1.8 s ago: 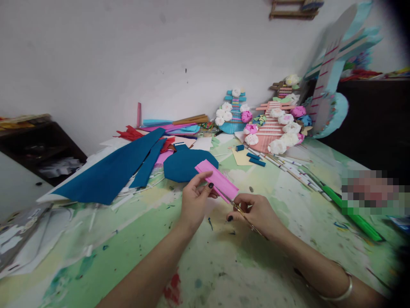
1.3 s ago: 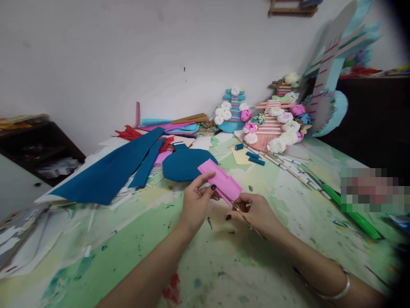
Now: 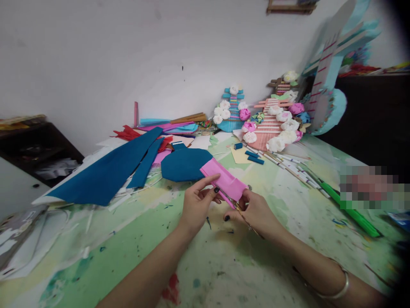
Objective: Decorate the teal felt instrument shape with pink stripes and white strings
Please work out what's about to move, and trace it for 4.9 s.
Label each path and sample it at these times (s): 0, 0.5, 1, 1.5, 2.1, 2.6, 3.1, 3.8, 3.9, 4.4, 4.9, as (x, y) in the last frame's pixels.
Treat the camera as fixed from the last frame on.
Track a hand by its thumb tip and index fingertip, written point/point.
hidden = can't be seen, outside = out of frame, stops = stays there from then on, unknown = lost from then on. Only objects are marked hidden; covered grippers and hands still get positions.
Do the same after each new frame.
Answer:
gold-handled scissors: (236, 206) (237, 206) (236, 206) (234, 202) (235, 204) (236, 205) (235, 205) (235, 204) (235, 204) (237, 200) (236, 194)
folded pink paper sheet: (224, 179) (223, 179) (223, 177) (223, 177) (224, 177) (225, 178) (226, 181) (227, 181) (228, 180) (222, 180) (212, 172)
left hand: (223, 188)/(220, 174) (221, 187)/(201, 162) (219, 186)/(202, 162) (217, 183)/(202, 163) (217, 185)/(203, 163) (219, 186)/(204, 163) (221, 189)/(207, 165) (224, 191)/(209, 165) (223, 191)/(210, 167) (204, 176)/(199, 175) (202, 177)/(194, 177)
right hand: (224, 212)/(238, 205) (223, 212)/(233, 203) (225, 212)/(233, 204) (228, 207)/(229, 202) (228, 209)/(230, 203) (227, 208)/(227, 199) (226, 206)/(228, 203) (226, 206)/(229, 198) (225, 206)/(228, 197) (231, 208)/(233, 198) (231, 201)/(233, 198)

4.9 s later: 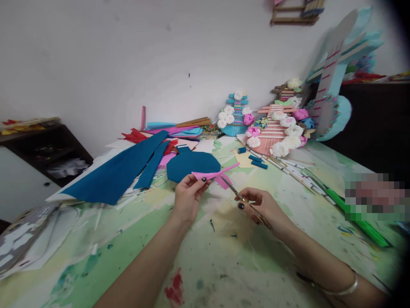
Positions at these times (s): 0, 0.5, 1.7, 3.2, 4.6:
gold-handled scissors: (240, 197) (238, 202) stops
folded pink paper sheet: (217, 175) (216, 163) (199, 168) (205, 172) (210, 172)
left hand: (207, 179)/(199, 179) (206, 177)/(208, 175) (211, 182)/(205, 177) (218, 187)/(211, 180) (224, 192)/(221, 180)
right hand: (235, 203)/(237, 202) (231, 213)/(236, 205) (227, 214)/(235, 209) stops

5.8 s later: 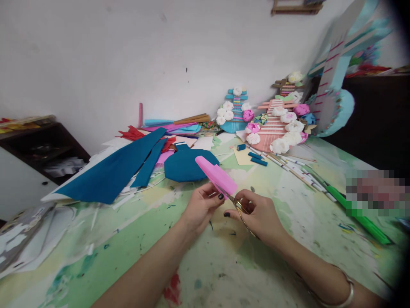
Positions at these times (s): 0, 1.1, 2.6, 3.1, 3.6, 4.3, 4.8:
gold-handled scissors: (236, 203) (237, 204) (257, 190) (275, 178) (253, 190) (255, 192) (261, 189)
folded pink paper sheet: (217, 175) (210, 171) (233, 186) (251, 167) (275, 176) stops
narrow pink paper strip: hidden hidden (232, 210) (230, 194) (210, 198) (213, 201) (216, 192)
left hand: (229, 197)/(227, 184) (224, 192)/(219, 178) (231, 212)/(234, 201) (232, 213)/(236, 199) (231, 200)/(231, 198) (236, 202)/(234, 199) (228, 193)/(228, 192)
right hand: (226, 210)/(236, 207) (228, 212)/(233, 208) (242, 194)/(252, 185) (259, 178)/(271, 175) (240, 193)/(245, 191) (240, 203)/(247, 194) (244, 196)/(251, 192)

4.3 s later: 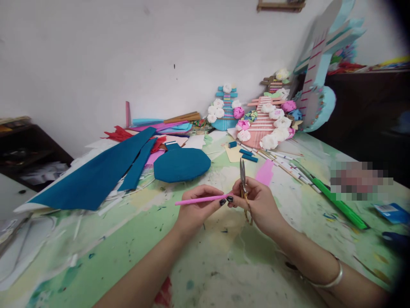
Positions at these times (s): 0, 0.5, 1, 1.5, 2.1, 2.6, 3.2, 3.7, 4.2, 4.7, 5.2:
gold-handled scissors: (244, 189) (249, 185) (251, 184) (234, 193) (233, 191) (232, 193) (231, 194) (231, 194) (232, 194) (242, 184) (241, 183)
narrow pink paper strip: (202, 200) (206, 191) (206, 187) (193, 180) (191, 179) (191, 179) (192, 178) (192, 178) (193, 178) (197, 181) (204, 183)
left hand: (225, 200)/(224, 196) (218, 192)/(218, 190) (215, 188)/(214, 182) (205, 180)/(205, 178) (204, 180)/(204, 178) (203, 180)/(203, 178) (205, 181)/(205, 179) (206, 180)/(205, 179) (206, 180)/(205, 179) (209, 183)/(209, 180) (212, 186)/(213, 181)
right hand: (229, 200)/(237, 191) (233, 194)/(240, 188) (234, 191)/(239, 187) (224, 206)/(234, 198) (229, 198)/(235, 192) (229, 198)/(235, 192) (228, 200)/(234, 194) (227, 201)/(236, 197) (228, 200)/(238, 197) (230, 191)/(242, 190) (234, 185)/(231, 176)

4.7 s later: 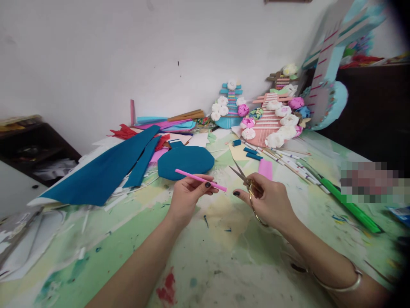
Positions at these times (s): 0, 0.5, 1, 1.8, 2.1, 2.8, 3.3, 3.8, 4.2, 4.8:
gold-handled scissors: (247, 183) (245, 182) (248, 179) (258, 178) (259, 179) (246, 188) (237, 182) (243, 181) (244, 183) (247, 202)
narrow pink paper strip: (201, 180) (207, 182) (142, 165) (153, 161) (179, 160) (223, 202) (218, 201) (211, 201) (215, 198) (215, 196)
teal felt instrument shape: (186, 162) (186, 162) (185, 162) (158, 218) stops
left hand: (212, 181)/(213, 178) (215, 184)/(216, 179) (165, 168)/(158, 171) (164, 171)/(152, 169) (175, 166)/(171, 175) (222, 217)/(220, 227) (217, 226)/(221, 214) (215, 221)/(220, 211) (215, 219)/(221, 216) (214, 222)/(218, 218)
right hand: (234, 190)/(246, 189) (239, 183)/(235, 175) (240, 179)/(238, 186) (249, 172)/(246, 179) (247, 173)/(245, 179) (231, 197)/(230, 189) (224, 187)/(226, 181) (230, 185)/(231, 180) (236, 188)/(244, 198) (243, 213)/(251, 209)

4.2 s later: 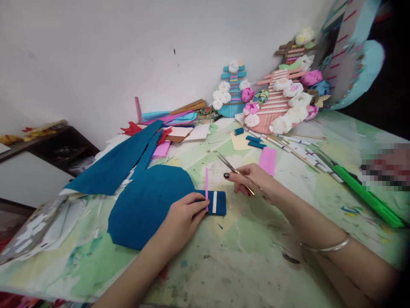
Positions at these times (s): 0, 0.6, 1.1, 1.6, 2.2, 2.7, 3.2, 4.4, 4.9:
gold-handled scissors: (236, 173) (240, 192) (238, 192) (235, 191) (230, 191) (230, 191) (230, 191) (230, 193) (225, 191)
narrow pink paper strip: (207, 188) (208, 186) (207, 185) (207, 184) (206, 184) (205, 185) (205, 185) (205, 186) (199, 179)
left hand: (205, 208)/(213, 205) (205, 211)/(210, 207) (205, 211)/(210, 205) (205, 210)/(210, 207) (205, 210)/(211, 209) (205, 209)/(210, 208) (205, 208)/(210, 209) (205, 209)/(211, 210) (195, 192)/(197, 190)
right hand: (226, 178)/(236, 188) (234, 203)/(245, 199) (234, 203)/(246, 197) (233, 204)/(243, 197) (224, 203)/(235, 194) (226, 203)/(235, 195) (226, 203)/(234, 194) (225, 203)/(234, 195) (218, 203)/(230, 192)

